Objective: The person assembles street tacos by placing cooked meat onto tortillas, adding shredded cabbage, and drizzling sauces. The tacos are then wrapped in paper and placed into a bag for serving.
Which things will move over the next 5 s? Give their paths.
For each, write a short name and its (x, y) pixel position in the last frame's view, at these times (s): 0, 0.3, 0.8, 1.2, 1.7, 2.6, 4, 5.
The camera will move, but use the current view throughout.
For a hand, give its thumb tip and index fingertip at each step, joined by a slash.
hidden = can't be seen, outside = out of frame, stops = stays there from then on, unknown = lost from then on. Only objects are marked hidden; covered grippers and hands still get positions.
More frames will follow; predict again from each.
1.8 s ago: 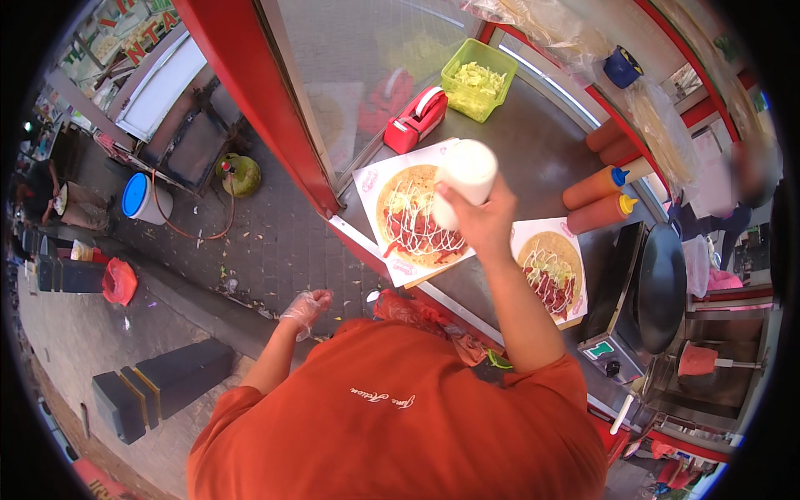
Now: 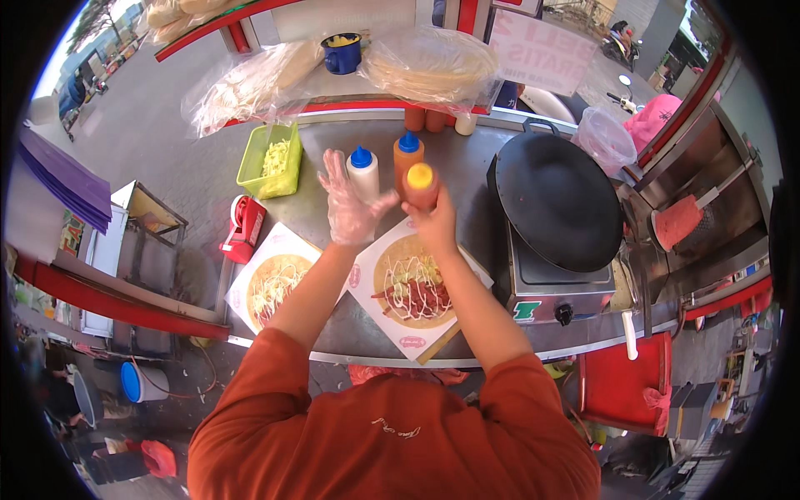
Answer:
red sauce bottle with yellow cap: (421, 190) (479, 286) (473, 240) (342, 248) (321, 257) (327, 193) stops
orange sauce bottle with blue cap: (408, 160) (408, 160) (408, 160) (408, 160) (408, 160) (430, 277) (484, 255) (465, 238)
left hand: (398, 191)/(361, 158) (427, 354)/(455, 328) (368, 391)/(381, 369) (332, 391)/(346, 368) (286, 300)/(345, 308) (424, 335)/(447, 308) (335, 385)/(332, 376) (321, 379)/(323, 384)
right hand: (404, 207)/(432, 175) (473, 290)/(513, 240) (460, 230)/(479, 215) (325, 249)/(335, 229) (300, 270)/(305, 237) (441, 265)/(428, 244) (468, 248)/(497, 220) (441, 238)/(477, 211)

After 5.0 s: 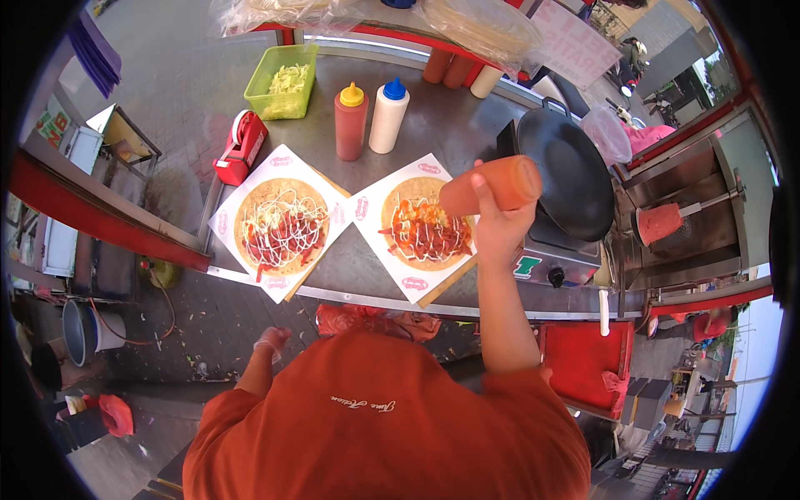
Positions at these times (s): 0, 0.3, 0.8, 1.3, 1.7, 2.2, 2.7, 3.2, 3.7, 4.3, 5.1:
orange sauce bottle with blue cap: (490, 189) (516, 196) (346, 182) (315, 186) (271, 179) (418, 163) (508, 204) (304, 126) (302, 109) stops
left hand: (289, 330)/(291, 335) (280, 321)/(283, 328) (281, 326)/(282, 328) (274, 371)/(270, 372) (268, 327)/(267, 324) (298, 334)/(303, 328) (409, 278)/(425, 282) (321, 112)/(285, 96) (236, 198)/(228, 189) (254, 245)/(257, 240) (271, 239)/(275, 227)
right hand: (474, 182)/(508, 164) (509, 185)/(541, 175) (344, 176)/(369, 142) (316, 173)/(332, 141) (270, 174)/(282, 147) (410, 159)/(432, 135) (493, 194)/(519, 182) (427, 299)/(415, 282) (348, 214)/(342, 197) (285, 157)/(302, 141) (281, 173)/(288, 161)

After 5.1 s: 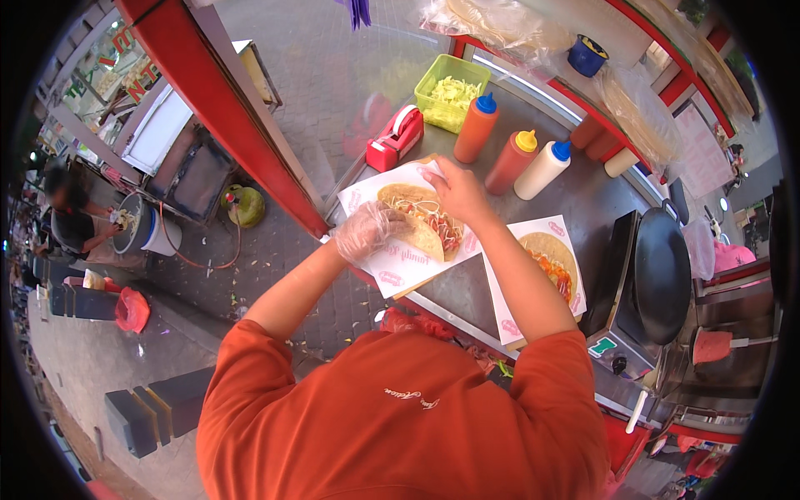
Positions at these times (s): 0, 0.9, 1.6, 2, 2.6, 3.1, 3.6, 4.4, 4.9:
tortilla with meat and cabbage: (420, 221) (418, 249) (408, 241) hidden hidden hidden hidden hidden hidden
white wrapping paper with pink print: (408, 237) (410, 214) (408, 220) (409, 229) (396, 224) (393, 243) (408, 227) (410, 215) (416, 232)
left hand: (395, 234)/(403, 224) (395, 271)/(406, 244) (402, 258)/(401, 248) (412, 216)/(400, 212) (385, 222)/(387, 205) (374, 267)/(371, 243) (386, 222)/(382, 216) (405, 242)/(403, 220) (396, 254)/(413, 228)
right hand: (429, 178)/(437, 170) (395, 285)/(394, 270) (416, 249)/(420, 250) (423, 240)/(425, 237) (422, 226)/(421, 221) (417, 256)/(414, 242) (424, 200)/(433, 190) (387, 146)/(385, 148) (413, 186)/(419, 196)

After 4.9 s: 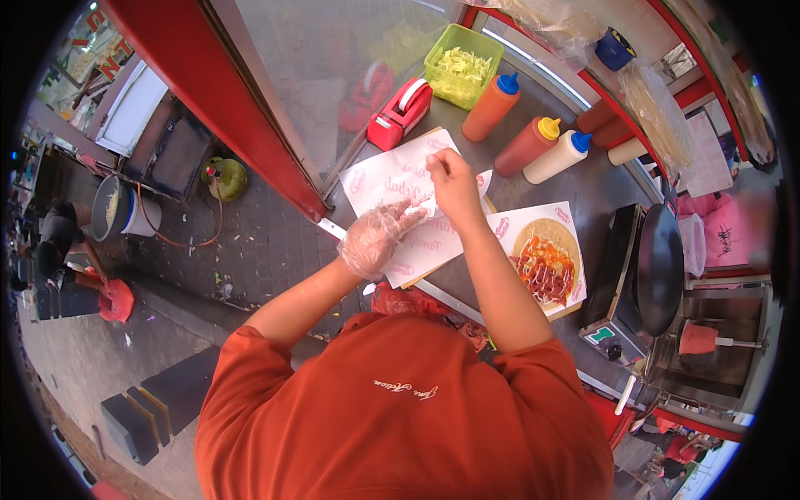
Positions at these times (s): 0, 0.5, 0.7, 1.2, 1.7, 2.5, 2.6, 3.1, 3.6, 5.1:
white wrapping paper with pink print: (419, 212) (463, 187) (483, 182) (488, 203) (484, 199) (491, 207) (495, 204) (497, 192) (488, 199) (462, 200)
left hand: (399, 237)/(419, 210) (431, 240)/(424, 202) (453, 234)/(429, 181) (475, 218)/(482, 186) (470, 205)/(478, 177) (486, 183)/(487, 162) (485, 173)/(485, 160) (489, 167)/(480, 153) (471, 193)/(456, 185) (432, 236)/(427, 235)
right hand: (420, 164)/(424, 175) (451, 202)/(443, 200) (438, 201)/(454, 178) (467, 232)/(493, 181) (466, 216)/(486, 175) (502, 186)/(510, 171) (500, 187)/(507, 175) (494, 171)/(506, 183) (493, 205)/(494, 212) (461, 212)/(475, 192)

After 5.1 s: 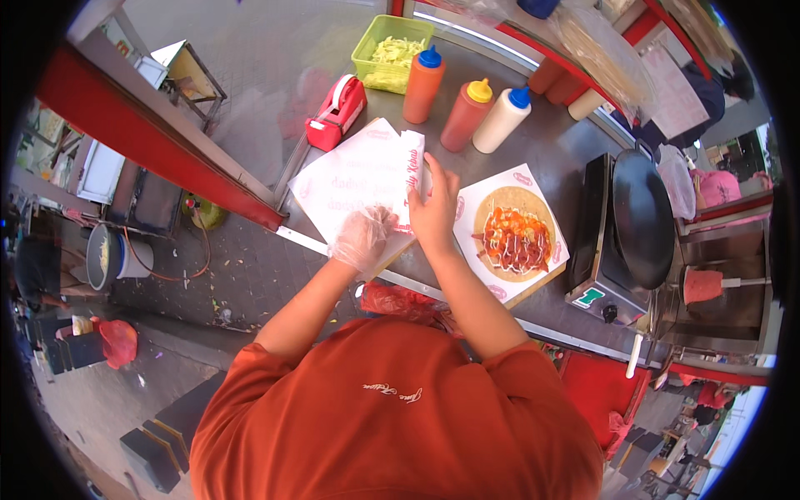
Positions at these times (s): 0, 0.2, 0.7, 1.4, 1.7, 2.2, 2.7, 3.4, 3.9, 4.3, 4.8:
tortilla with meat and cabbage: (514, 234) (514, 234) (514, 234) (519, 231) (515, 214) (511, 235) (514, 255) (517, 257) (516, 257) hidden hidden
white wrapping paper with pink print: (510, 234) (510, 234) (518, 234) (490, 233) (485, 232) (505, 231) (487, 221) (506, 224) (507, 226) (501, 229) (499, 225)
left hand: (391, 220)/(388, 220) (384, 190)/(375, 191) (458, 213)/(448, 214) (474, 237)/(476, 229) (487, 213)/(487, 202) (491, 241)/(488, 225) (486, 269)/(491, 248) (479, 271)/(489, 260) (482, 271)/(488, 256) (502, 228)/(488, 226) (505, 236)/(503, 213)
right hand: (413, 191)/(422, 168) (417, 250)/(413, 241) (482, 315)/(480, 303) (520, 153)/(528, 152) (504, 165)/(513, 157) (524, 211)/(531, 207) (512, 182)/(535, 162) (491, 299)/(487, 289) (503, 282)/(502, 278) (519, 224)/(520, 221) (510, 229)/(511, 210)

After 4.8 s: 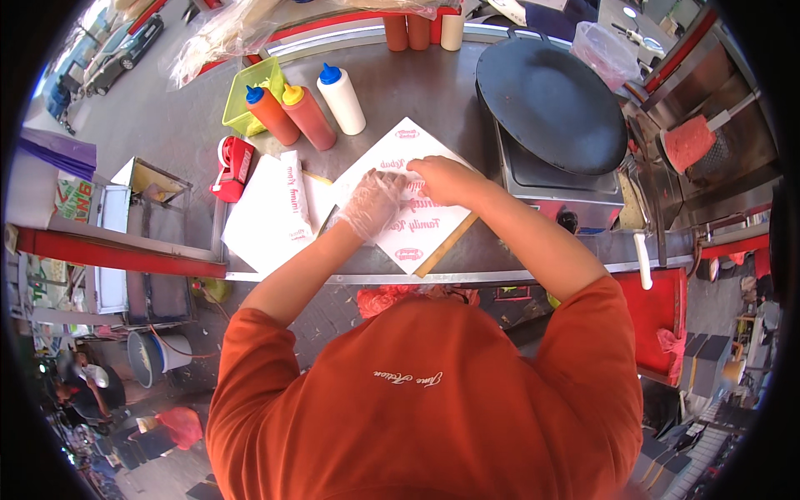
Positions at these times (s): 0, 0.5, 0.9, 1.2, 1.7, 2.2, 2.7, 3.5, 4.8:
white wrapping paper with pink print: (410, 194) (388, 203) (392, 216) (400, 201) (405, 196) (434, 185) (422, 197) (418, 179) (416, 178)
left hand: (414, 202)/(404, 181) (355, 220)/(351, 221) (373, 247)/(372, 220) (378, 214)/(376, 204) (389, 210)/(388, 184) (402, 222)/(397, 200) (402, 237)/(404, 203) (400, 233)/(384, 203) (419, 241)/(418, 230)
right hand: (418, 192)/(412, 174) (422, 200)/(412, 191) (419, 231)/(409, 216) (410, 179)/(410, 162) (415, 204)/(409, 194) (230, 183)/(238, 175) (255, 214)/(262, 211) (386, 219)/(390, 187) (226, 181)/(237, 185)

